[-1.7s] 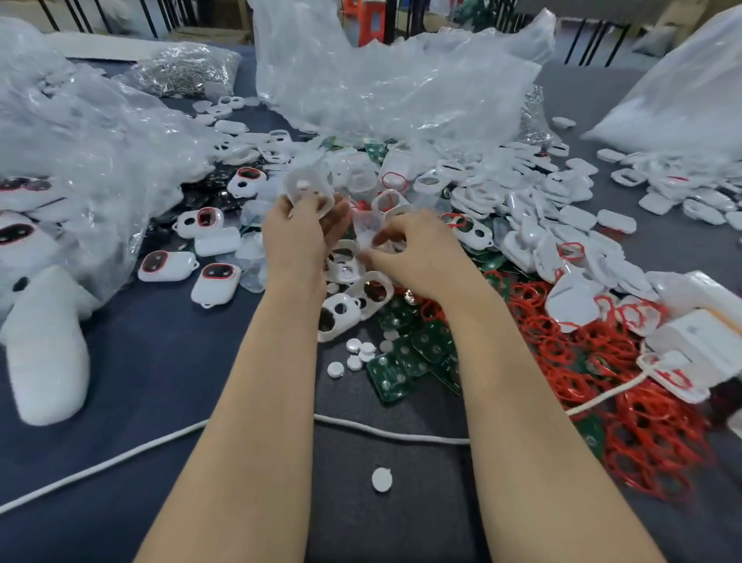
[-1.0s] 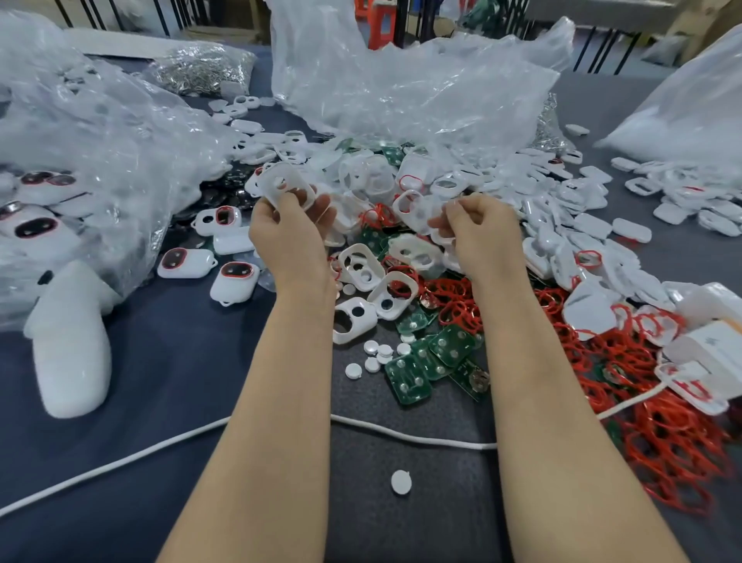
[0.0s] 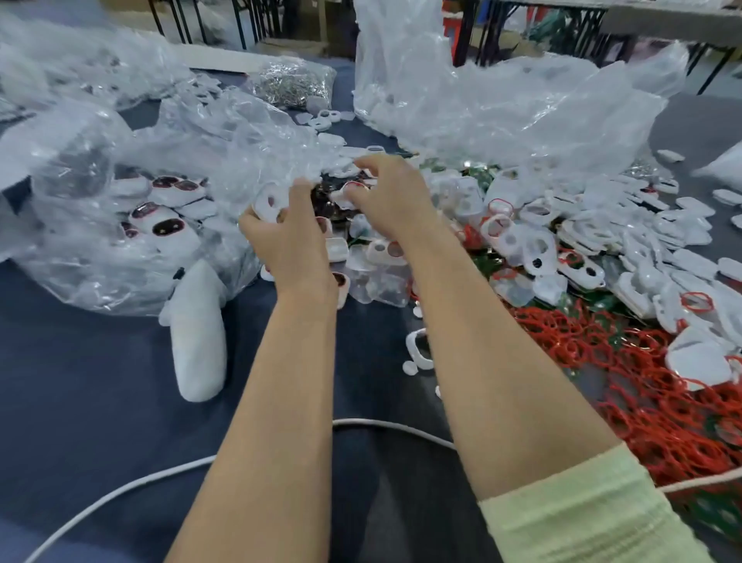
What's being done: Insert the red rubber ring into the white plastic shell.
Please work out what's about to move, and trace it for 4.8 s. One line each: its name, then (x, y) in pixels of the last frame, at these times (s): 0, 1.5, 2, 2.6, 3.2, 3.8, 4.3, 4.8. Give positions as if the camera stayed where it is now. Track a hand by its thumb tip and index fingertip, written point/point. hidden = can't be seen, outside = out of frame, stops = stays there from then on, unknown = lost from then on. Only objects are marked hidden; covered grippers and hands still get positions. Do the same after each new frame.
white plastic shell: (272, 203) (484, 225) (496, 241) (498, 235) (504, 237) (504, 238) (505, 236) (505, 230)
red rubber ring: hidden (526, 231) (525, 232) (505, 242) (510, 247) (509, 249) (510, 246) (508, 243)
left hand: (303, 185)/(275, 195) (486, 220)/(492, 218) (483, 234)/(488, 233) (488, 236)/(494, 232) (503, 243)/(504, 236) (504, 256)/(499, 239) (500, 243)/(499, 236) (490, 237)/(499, 232)
right hand: (355, 183)/(357, 164) (541, 215)/(529, 222) (525, 236)/(534, 229) (521, 240)/(513, 231) (522, 242)/(520, 246) (526, 244)/(521, 248) (524, 240)/(519, 243) (523, 236)/(524, 243)

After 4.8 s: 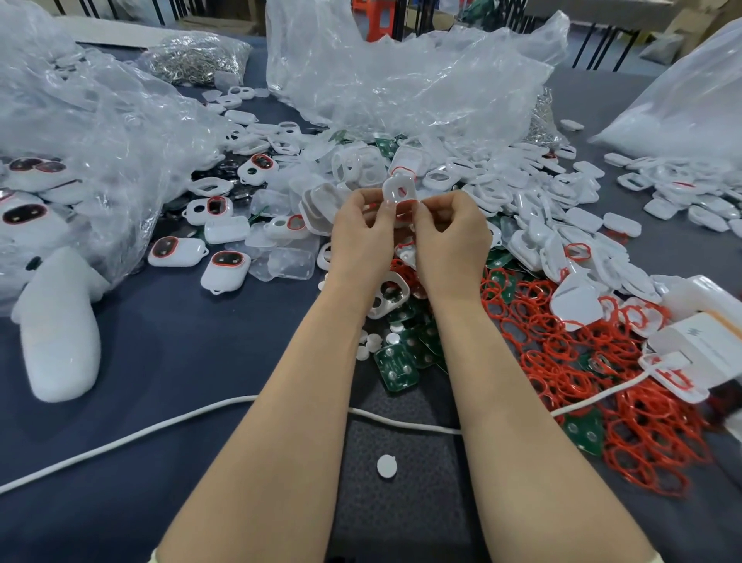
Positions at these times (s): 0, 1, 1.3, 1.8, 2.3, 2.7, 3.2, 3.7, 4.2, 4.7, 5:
white plastic shell: (400, 195) (398, 199) (396, 199) (400, 200) (402, 202) (407, 208) stops
red rubber ring: (405, 208) (406, 210) (401, 211) (407, 211) (411, 215) (412, 220) stops
left hand: (388, 203)/(394, 197) (394, 204)/(391, 201) (387, 206)/(390, 200) (398, 205)/(395, 198) (401, 207)/(399, 201) (410, 223)/(402, 208) (396, 216)/(398, 207) (402, 214)/(401, 205) (403, 213)/(402, 207) (399, 213)/(399, 206) (408, 214)/(397, 210)
right hand: (417, 199)/(419, 207) (417, 204)/(419, 211) (415, 205)/(418, 207) (420, 211)/(417, 212) (423, 212)/(418, 213) (424, 215)/(423, 219) stops

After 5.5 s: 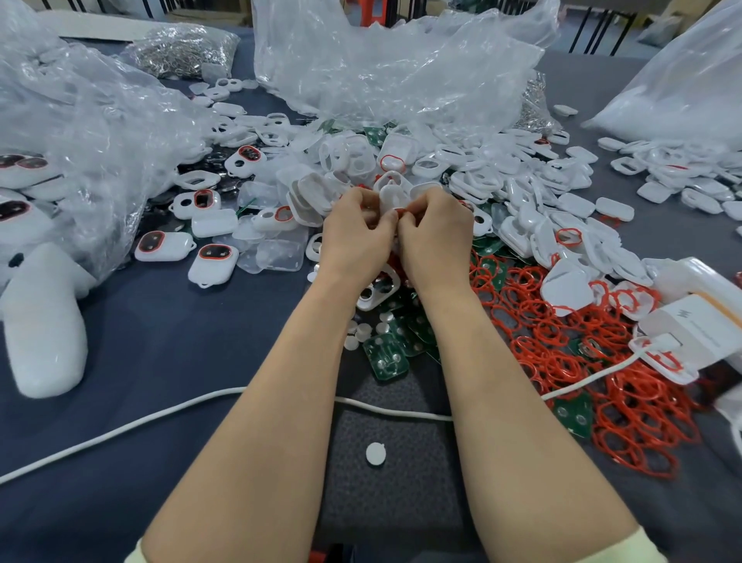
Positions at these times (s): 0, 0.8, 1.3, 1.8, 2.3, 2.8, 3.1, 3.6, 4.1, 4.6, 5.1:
left hand: (393, 209)/(385, 200) (381, 205)/(376, 200) (396, 207)/(384, 193) (396, 196)/(387, 193) (396, 198)/(386, 192) (398, 204)/(387, 192) (395, 206)/(383, 195) (383, 197)/(382, 194) (383, 197)/(385, 193) (390, 193)/(382, 194) (381, 196)/(380, 193)
right hand: (412, 209)/(410, 208) (402, 198)/(402, 203) (416, 188)/(415, 197) (419, 187)/(417, 197) (419, 189)/(418, 198) stops

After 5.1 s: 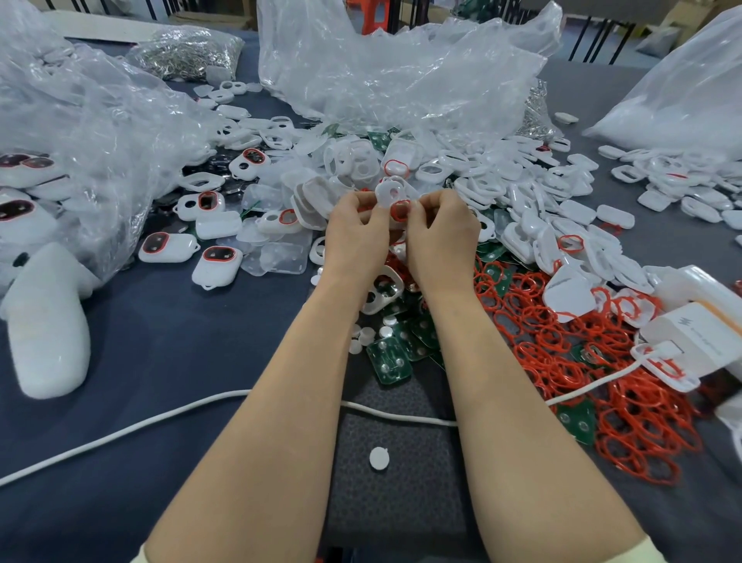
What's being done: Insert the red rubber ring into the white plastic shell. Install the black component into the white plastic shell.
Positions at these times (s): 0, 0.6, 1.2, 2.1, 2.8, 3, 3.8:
white plastic shell: (394, 201) (391, 198) (389, 200) (389, 190) (310, 169) (299, 153) (138, 146)
red rubber ring: (400, 210) (402, 210) (399, 210) (394, 202) (308, 163) (312, 156) (141, 144)
left hand: (385, 201)/(384, 198) (390, 200)/(383, 197) (394, 203)/(381, 200) (387, 195)/(385, 186) (305, 163)/(305, 159) (307, 154)/(305, 151) (103, 123)/(135, 134)
right hand: (420, 199)/(418, 206) (417, 199)/(416, 207) (414, 202)/(415, 209) (402, 194)/(394, 200) (368, 238)/(370, 233) (363, 218)/(366, 216) (244, 189)/(237, 187)

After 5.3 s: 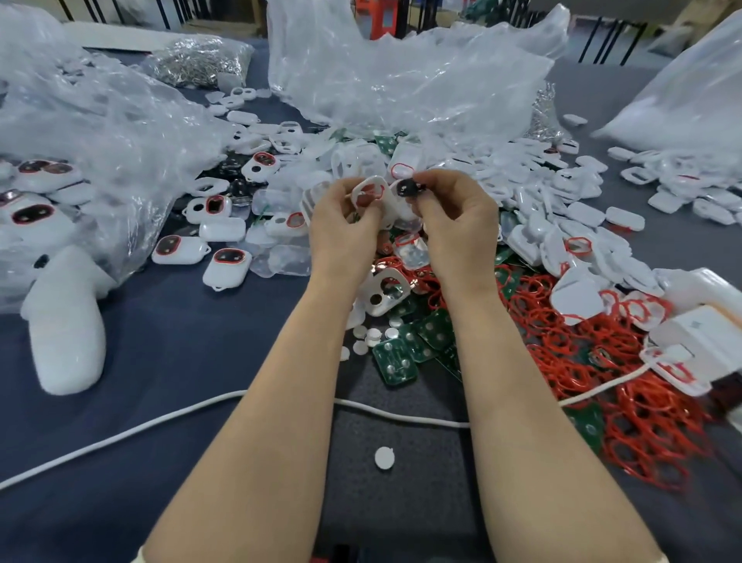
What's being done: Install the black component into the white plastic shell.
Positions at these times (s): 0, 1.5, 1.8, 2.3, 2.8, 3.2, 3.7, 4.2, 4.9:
white plastic shell: (370, 196) (391, 198) (397, 197) (395, 201) (405, 187) (407, 199) (410, 197) (357, 188) (303, 166)
red rubber ring: (369, 196) hidden hidden hidden hidden (408, 185) (413, 184) hidden hidden
black oval component: (408, 187) (388, 198) (394, 197) (399, 193) (404, 189) (408, 185) (413, 184) (353, 177) (299, 157)
left hand: (378, 201)/(378, 184) (388, 203)/(401, 189) (394, 203)/(408, 188) (384, 205)/(396, 196) (402, 216)/(406, 168) (389, 188)/(397, 184) (392, 189)/(403, 182) (354, 179)/(354, 183) (303, 158)/(301, 161)
right hand: (423, 197)/(413, 180) (403, 195)/(402, 190) (405, 195)/(410, 191) (402, 199)/(404, 199) (410, 185)/(392, 196) (421, 189)/(405, 192) (423, 188)/(402, 188) (400, 206)/(385, 187) (363, 283)/(350, 283)

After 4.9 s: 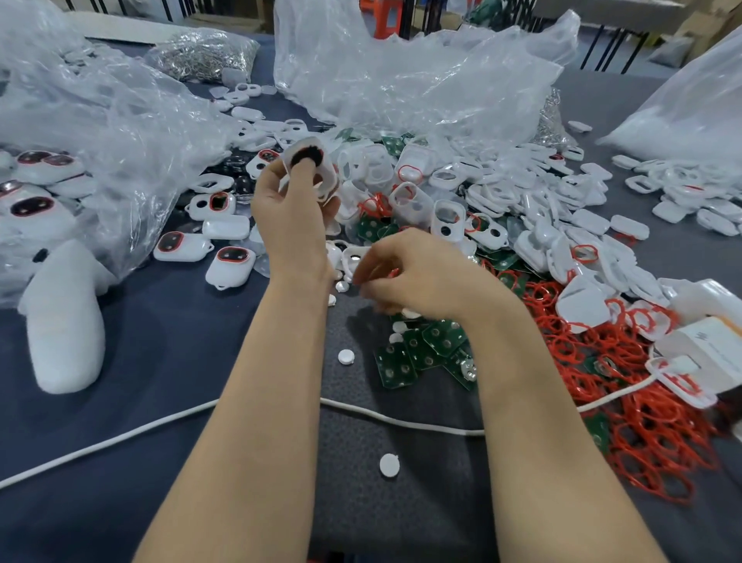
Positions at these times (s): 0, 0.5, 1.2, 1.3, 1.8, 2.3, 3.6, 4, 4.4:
white plastic shell: (310, 166) (329, 179) (390, 207) (389, 206) (389, 195) (401, 194) (415, 195) (351, 172) (264, 152)
black oval component: (306, 157) (325, 168) (388, 200) (386, 199) (386, 187) (401, 188) (415, 188) (345, 165) (257, 147)
left hand: (310, 157)/(308, 161) (326, 170)/(326, 166) (380, 205)/(385, 201) (383, 205)/(385, 200) (387, 215)/(386, 189) (400, 214)/(402, 187) (409, 204)/(414, 184) (357, 185)/(346, 169) (278, 159)/(262, 157)
right hand: (367, 286)/(354, 285) (336, 279)/(342, 267) (424, 195)/(421, 196) (424, 196)/(414, 192) (418, 200)/(418, 196) (407, 205)/(410, 201) (411, 208)/(413, 207) (380, 210)/(394, 183) (315, 350)/(330, 348)

